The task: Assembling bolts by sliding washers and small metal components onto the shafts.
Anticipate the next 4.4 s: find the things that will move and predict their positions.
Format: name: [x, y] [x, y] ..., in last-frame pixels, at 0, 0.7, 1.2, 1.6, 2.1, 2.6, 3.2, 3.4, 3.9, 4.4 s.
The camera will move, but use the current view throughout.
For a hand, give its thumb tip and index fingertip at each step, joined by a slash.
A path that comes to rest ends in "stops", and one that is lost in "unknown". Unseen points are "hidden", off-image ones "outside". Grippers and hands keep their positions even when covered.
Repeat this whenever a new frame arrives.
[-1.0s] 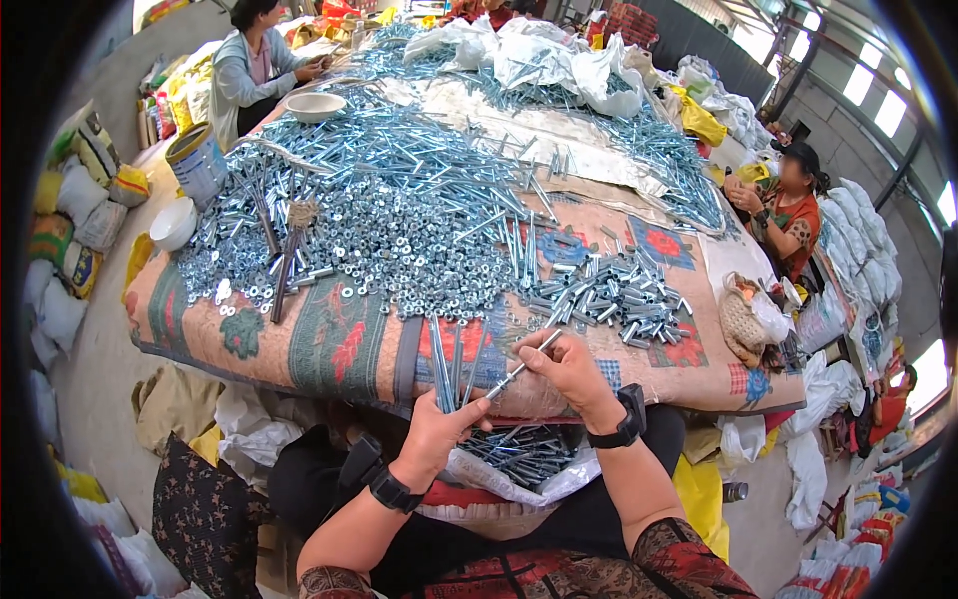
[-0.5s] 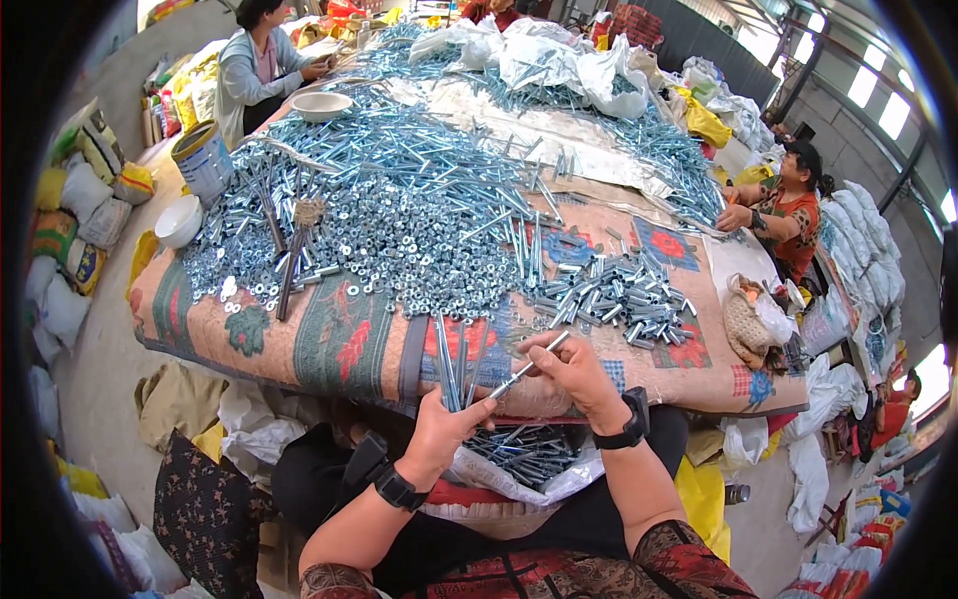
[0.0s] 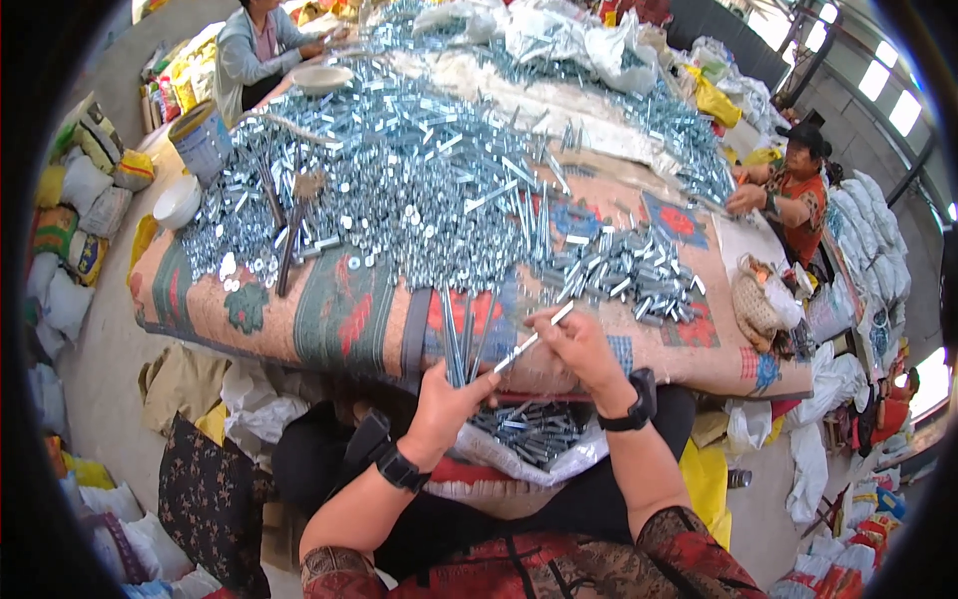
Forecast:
bunch of long steel bolts: [461, 346] [473, 349] [466, 347] [472, 349] [482, 356] [464, 343] stops
long steel bolt: hidden hidden [488, 346] [506, 356] [523, 367] [506, 363] [486, 353] [490, 353] [497, 358] [500, 356]
short metal sleeve: hidden hidden hidden [575, 309] [559, 328] [482, 394] stops
small metal washer: hidden hidden hidden hidden hidden hidden hidden [547, 290] [541, 305] [527, 308]
left hand: [496, 374]/[492, 368] [503, 374]/[501, 371] [489, 364]/[494, 374] [502, 371]/[508, 374] [515, 385]/[514, 389] [491, 357]/[501, 373] [484, 356]/[495, 368] [485, 358]/[494, 366] [492, 364]/[494, 371] [492, 363]/[495, 372]
right hand: [537, 330]/[530, 318] [524, 356]/[522, 349] [594, 286]/[598, 276] [583, 297]/[576, 294] [562, 329]/[555, 310] [552, 339]/[548, 330] [591, 299]/[597, 292] [557, 300]/[556, 286] [552, 300]/[551, 298] [535, 313]/[529, 299]

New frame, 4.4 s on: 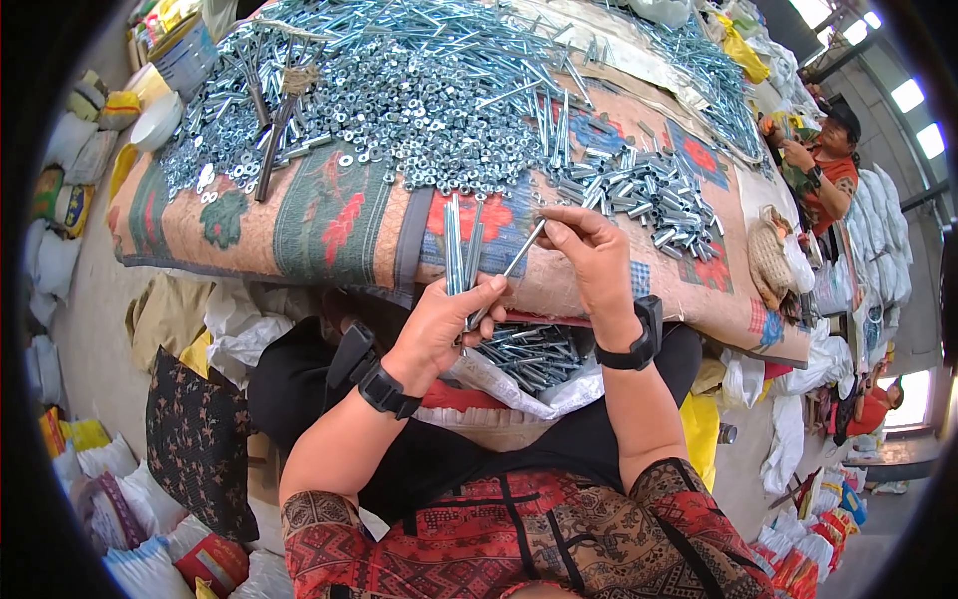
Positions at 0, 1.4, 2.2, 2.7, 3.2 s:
bunch of long steel bolts: [460, 255] [458, 254] [487, 261] [474, 259] [475, 259]
long steel bolt: [506, 273] [512, 277] [545, 270] [547, 265] [543, 257]
short metal sleeve: [476, 317] [485, 307] [533, 279] [522, 281] [519, 276]
small metal washer: [540, 220] [533, 256] [558, 259] [549, 259] [541, 260]
left hand: [497, 279]/[499, 290] [489, 269]/[499, 287] [518, 292]/[521, 302] [505, 289]/[505, 293] [512, 289]/[506, 290]
right hand: [549, 227]/[544, 211] [533, 255]/[533, 242] [568, 226]/[556, 245] [543, 270]/[544, 265] [556, 228]/[548, 232]

